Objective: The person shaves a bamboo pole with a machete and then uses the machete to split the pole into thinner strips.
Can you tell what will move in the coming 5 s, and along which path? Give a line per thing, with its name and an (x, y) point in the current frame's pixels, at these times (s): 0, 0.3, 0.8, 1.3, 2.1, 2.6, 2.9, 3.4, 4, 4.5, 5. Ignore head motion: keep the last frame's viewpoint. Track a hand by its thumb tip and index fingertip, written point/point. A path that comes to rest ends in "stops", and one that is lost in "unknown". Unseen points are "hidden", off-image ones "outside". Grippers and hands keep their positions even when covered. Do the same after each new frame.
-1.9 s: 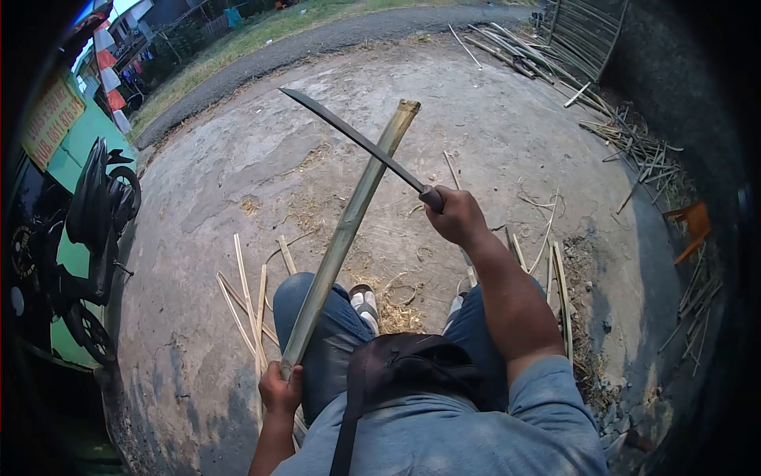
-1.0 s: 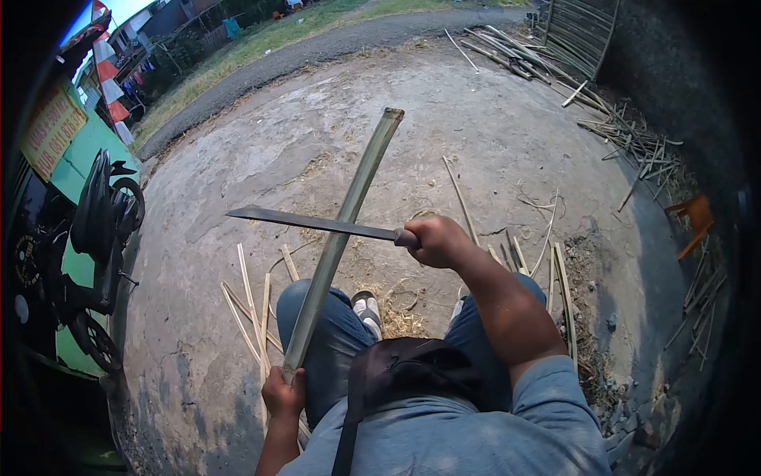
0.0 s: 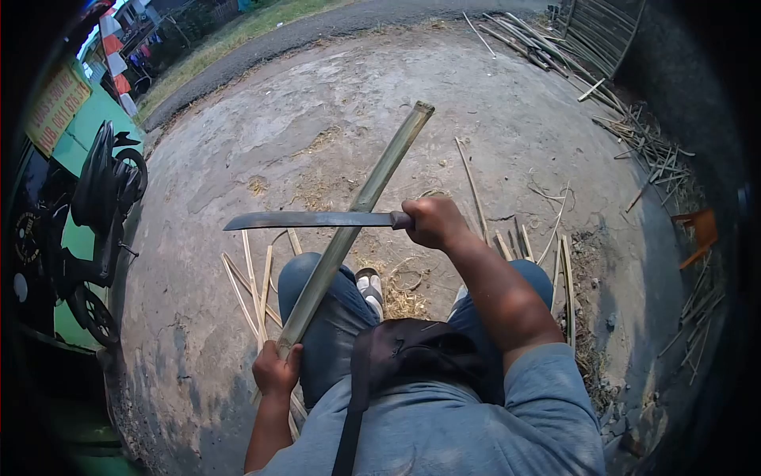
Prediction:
machete: (326, 219) (328, 222) (320, 243) (332, 186) (321, 213) (331, 182) (309, 262) (325, 200) (345, 168) (364, 154) (320, 249)
long green split bamboo pole: (347, 233) (344, 240) (342, 242) (341, 235) (336, 231) (335, 228) (344, 219) (339, 218) (347, 218) stops
left hand: (302, 345)/(278, 354) (300, 348)/(275, 356) (299, 358)/(275, 364) (295, 352)/(273, 362) (296, 350)/(273, 360) (294, 349)/(272, 358) (299, 344)/(277, 353) (297, 343)/(276, 352) (280, 336)/(273, 348) stops
right hand: (407, 217)/(413, 216) (411, 217)/(416, 218) (407, 243)/(410, 241) (407, 207)/(416, 209) (403, 224)/(409, 223) (405, 205)/(413, 208) (391, 250)/(397, 249) (406, 218)/(414, 217) (413, 199)/(420, 205) (432, 190)/(437, 191) (405, 227)/(408, 229)

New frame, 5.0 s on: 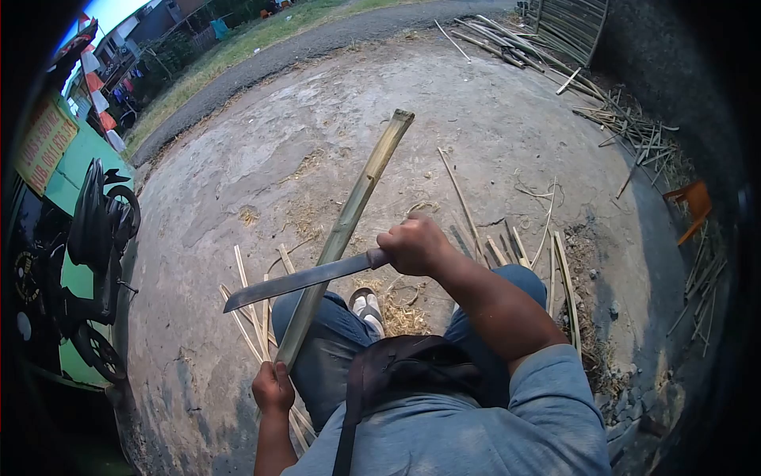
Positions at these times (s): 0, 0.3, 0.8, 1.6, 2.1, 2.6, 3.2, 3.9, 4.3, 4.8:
machete: (310, 277) (391, 127) (314, 263) (325, 204) (309, 278) (315, 211) (351, 167) (321, 234) (314, 262) (320, 253)
right hand: (391, 248)/(394, 248) (441, 191)/(444, 190) (396, 238)/(400, 239) (404, 214)/(409, 216) (390, 250)/(395, 249) (400, 230)/(403, 229) (417, 209)/(422, 212) (405, 239)/(405, 239) (395, 246)/(400, 245) (400, 243)/(400, 244)

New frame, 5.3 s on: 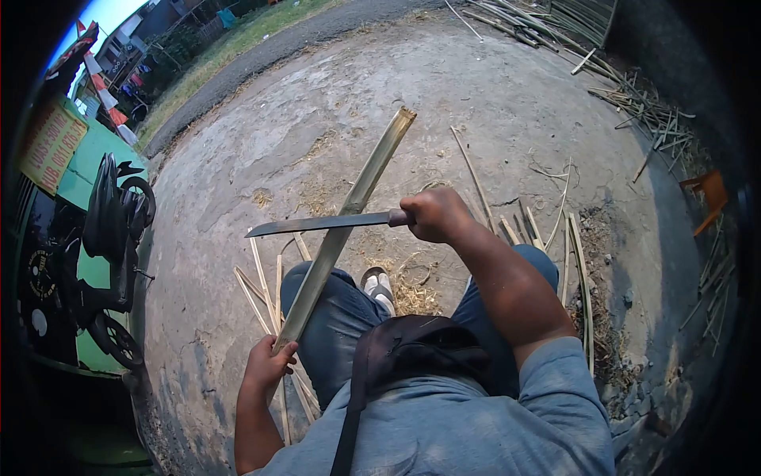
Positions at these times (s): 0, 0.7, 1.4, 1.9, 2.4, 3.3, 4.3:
machete: (334, 221) (328, 213) (332, 205) (328, 208) (321, 226) (325, 194) (319, 199)
long green split bamboo pole: (338, 234) (341, 235) (352, 246) (344, 248) (343, 249) (342, 242) (329, 239)
left hand: (297, 342)/(289, 347) (304, 351)/(294, 359) (303, 362)/(297, 378) stops

